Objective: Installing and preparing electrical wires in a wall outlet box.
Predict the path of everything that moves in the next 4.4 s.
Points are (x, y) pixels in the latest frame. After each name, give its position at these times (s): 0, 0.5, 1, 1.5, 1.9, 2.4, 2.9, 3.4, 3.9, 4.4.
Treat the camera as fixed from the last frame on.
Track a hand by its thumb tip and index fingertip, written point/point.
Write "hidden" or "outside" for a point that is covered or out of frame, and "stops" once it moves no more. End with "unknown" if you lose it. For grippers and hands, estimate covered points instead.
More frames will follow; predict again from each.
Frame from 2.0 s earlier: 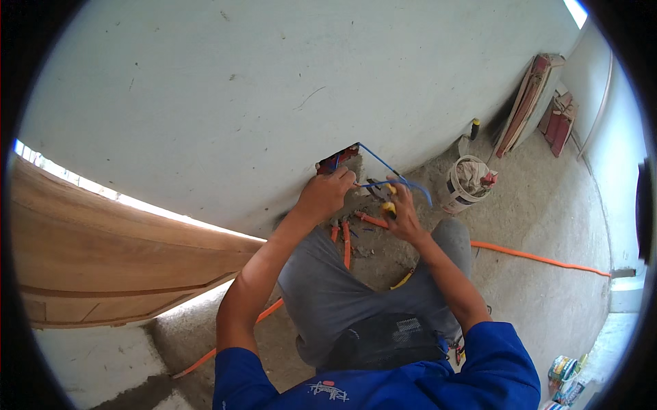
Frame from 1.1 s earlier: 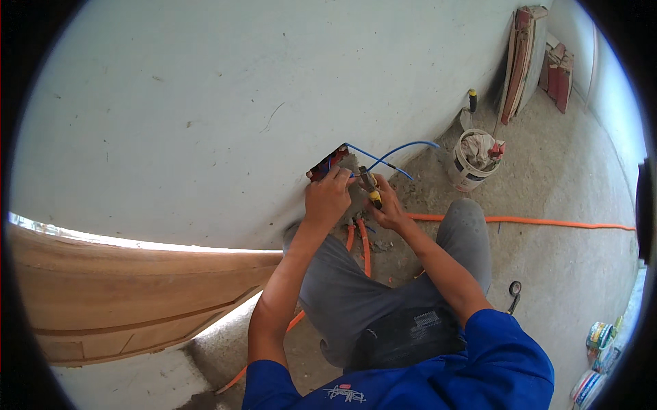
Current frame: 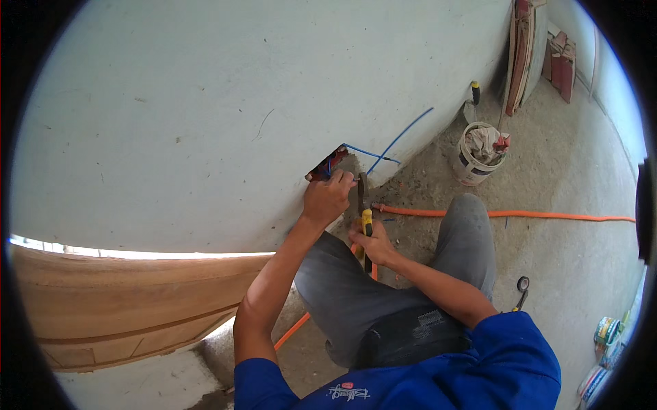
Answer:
yellow and black combination pliers: (366, 216) (382, 192) (378, 173) (375, 213) (418, 173) (462, 152) (399, 135) (395, 144) (400, 147) (412, 197)
long curved blue wire: (397, 138) (408, 166) (401, 163) (393, 133) (406, 166) (387, 157) (392, 141) (396, 135) (393, 137) (412, 168)
right hand: (354, 232)/(352, 218) (379, 197)/(377, 180) (381, 184)/(374, 168) (364, 232)/(364, 224) (426, 181)/(424, 167) (475, 164)/(472, 152) (414, 124)/(407, 115) (410, 130)/(404, 120) (415, 134)/(410, 125) (428, 217)/(431, 200)

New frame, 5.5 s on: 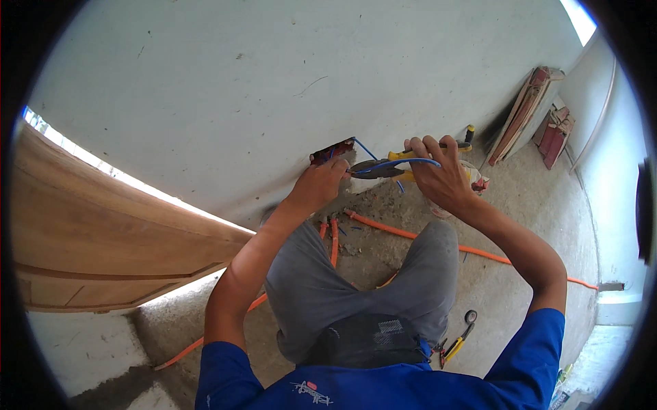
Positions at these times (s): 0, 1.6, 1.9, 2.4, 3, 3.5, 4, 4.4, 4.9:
yellow and black combination pliers: (398, 166) (456, 327) (444, 328) (467, 291) (380, 206) (377, 193) (368, 195) stops
long curved blue wire: (397, 161) (341, 201) (351, 209) (347, 203) (382, 203) (375, 207) stops
left hand: (341, 174)/(343, 169) (365, 204)/(357, 195) (369, 220)/(371, 231) (334, 221)/(339, 224) (334, 175)/(334, 172) (328, 179)/(324, 178) (323, 180)/(320, 178) stops
right hand: (418, 164)/(417, 155) (448, 331)/(452, 334) (437, 330)/(441, 333) (456, 298)/(460, 299) (389, 217)/(386, 209) (382, 200)/(387, 189) (373, 205)/(376, 193) (379, 198)/(383, 183) (377, 198)/(380, 184)

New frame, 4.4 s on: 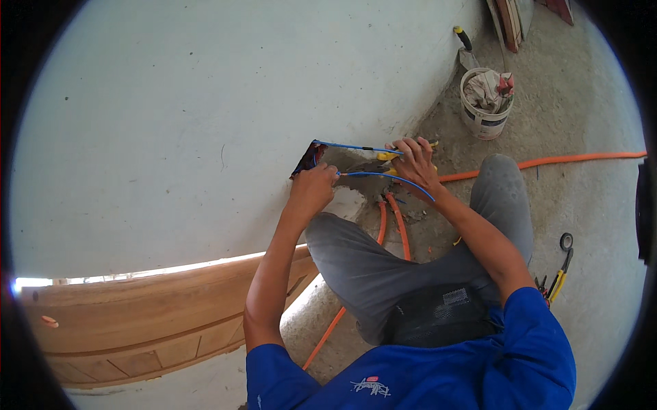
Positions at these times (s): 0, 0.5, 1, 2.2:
yellow and black combination pliers: (388, 164) (387, 166) (390, 167) (376, 205)
left hand: (334, 177)/(330, 178) (334, 176)/(329, 178) (334, 178)/(331, 178) (320, 183)/(328, 179)
right hand: (398, 164)/(392, 149) (396, 164)/(389, 150) (400, 180)/(393, 162) (382, 226)/(386, 226)

